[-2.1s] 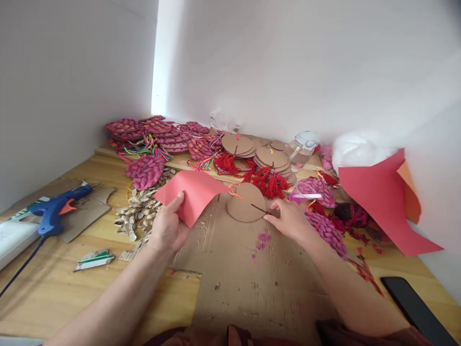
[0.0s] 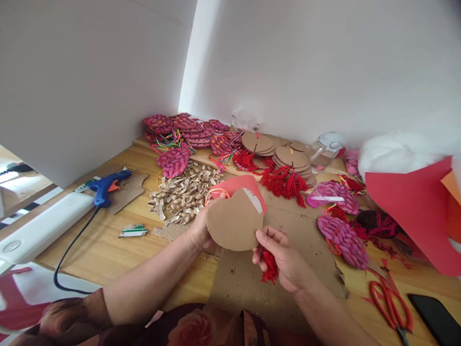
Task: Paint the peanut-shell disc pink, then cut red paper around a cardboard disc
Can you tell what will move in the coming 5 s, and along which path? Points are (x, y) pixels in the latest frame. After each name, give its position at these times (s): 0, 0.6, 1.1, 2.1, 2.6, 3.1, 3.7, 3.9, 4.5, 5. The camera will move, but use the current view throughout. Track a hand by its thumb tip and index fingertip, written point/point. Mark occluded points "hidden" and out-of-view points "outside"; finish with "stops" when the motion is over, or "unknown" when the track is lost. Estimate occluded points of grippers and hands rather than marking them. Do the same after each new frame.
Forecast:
small red paper sheet: (240, 194) (242, 199) (247, 200) (252, 205) (251, 208) (252, 206) (251, 206) (249, 204) (252, 203) (272, 212)
cardboard disc with red tassel: (235, 220) (250, 204) (244, 204) (243, 205) (241, 206) (243, 205) (244, 205) (246, 205) (248, 206) (250, 215)
right hand: (259, 230)/(262, 241) (266, 219)/(270, 230) (260, 220)/(264, 229) (262, 224)/(261, 225) (259, 225)/(257, 224) (259, 225)/(260, 227) (261, 225)/(261, 226) (259, 227)/(260, 225) (259, 227)/(260, 226) (273, 222)/(273, 205)

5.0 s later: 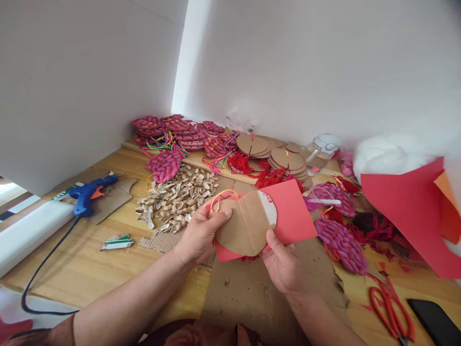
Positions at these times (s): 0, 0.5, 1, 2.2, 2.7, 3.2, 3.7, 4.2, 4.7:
small red paper sheet: (268, 219) (276, 216) (276, 217) (278, 214) (279, 214) (280, 213) (279, 213) (279, 213) (277, 216)
cardboard disc with red tassel: (245, 223) (252, 219) (254, 219) (257, 216) (259, 216) stops
left hand: (233, 209)/(232, 195) (236, 215)/(238, 200) (237, 216)/(238, 203) (234, 216)/(236, 193) (233, 210)/(236, 198) (235, 212)/(237, 202) (238, 215)/(236, 203) (236, 212)/(236, 204) (238, 217)/(239, 206)
right hand: (269, 229)/(269, 211) (274, 223)/(272, 213) (273, 223)/(275, 207) (275, 220)/(277, 206) (277, 220)/(282, 205) (278, 219)/(282, 205) (280, 219)/(283, 206) (279, 219)/(283, 207) (277, 219)/(278, 207)

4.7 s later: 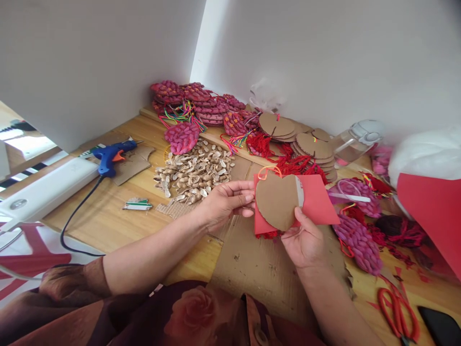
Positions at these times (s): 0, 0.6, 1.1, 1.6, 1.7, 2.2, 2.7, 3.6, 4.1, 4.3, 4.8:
small red paper sheet: (297, 203) (293, 205) (302, 203) (305, 201) (305, 202) (301, 201) (297, 200) (290, 202) stops

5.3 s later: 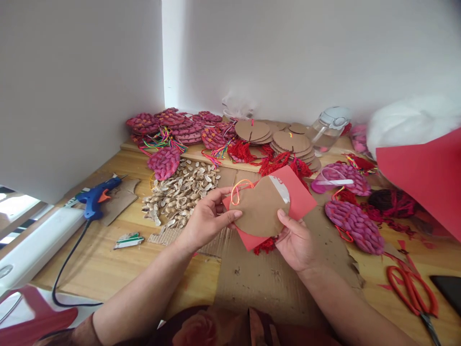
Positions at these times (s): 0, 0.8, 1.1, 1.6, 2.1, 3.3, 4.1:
small red paper sheet: (273, 206) (272, 211) (272, 212) (278, 202) (269, 205) (265, 204) (264, 202)
cardboard disc with red tassel: (260, 207) (259, 208) (260, 208) (261, 207) (259, 206) (246, 223) (247, 221)
left hand: (244, 212)/(239, 192) (238, 202)/(238, 196) (238, 202)/(239, 202) (239, 208)/(237, 200) (237, 207)/(238, 204) (241, 212)/(239, 193) (239, 210)/(240, 205)
right hand: (279, 209)/(279, 194) (276, 208)/(278, 195) (277, 209)/(278, 195) (281, 209)/(280, 194) (276, 213)/(274, 196) (264, 226)/(261, 203) (264, 229)/(257, 209)

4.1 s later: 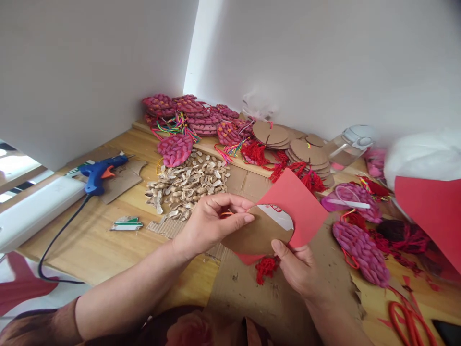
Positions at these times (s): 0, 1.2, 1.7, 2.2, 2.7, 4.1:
small red paper sheet: (279, 211) (273, 218) (268, 225) (266, 230) (273, 236) (272, 218)
cardboard disc with red tassel: (257, 229) (254, 230) (252, 246) (257, 250) (261, 255) (263, 239)
left hand: (254, 216)/(254, 210) (248, 210)/(245, 191) (249, 242)/(258, 231) (257, 248)/(264, 237) (263, 253)/(266, 242) (247, 208)/(262, 212)
right hand: (273, 239)/(267, 217) (272, 237)/(261, 216) (276, 250)/(259, 228) (274, 250)/(259, 228) (313, 230)/(290, 209) (280, 236)/(271, 219)

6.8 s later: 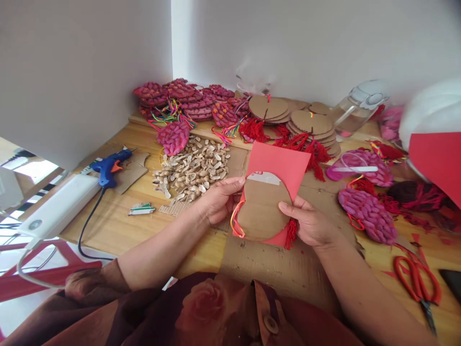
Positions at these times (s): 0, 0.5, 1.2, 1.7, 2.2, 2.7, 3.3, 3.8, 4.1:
small red paper sheet: (274, 189) (287, 179) (292, 177) (291, 178) (289, 178) (285, 180) (271, 192) (264, 196) (265, 195)
cardboard disc with red tassel: (265, 206) (276, 191) (278, 188) (278, 188) (276, 189) (274, 192) (265, 213) (261, 217) (263, 217)
left hand: (247, 181)/(248, 184) (254, 190)/(261, 192) (238, 168)/(249, 177) (254, 201)/(252, 191) (255, 198)/(249, 195) (256, 194)/(246, 196) (244, 187)/(264, 194) (257, 207)/(270, 200) (256, 214)/(270, 204)
right hand: (279, 203)/(272, 192) (291, 192)/(286, 181) (294, 190)/(290, 179) (293, 190)/(290, 179) (291, 191)/(288, 180) (290, 192)/(284, 182) (282, 208)/(270, 193) (278, 213)/(264, 201) (281, 213)/(266, 199)

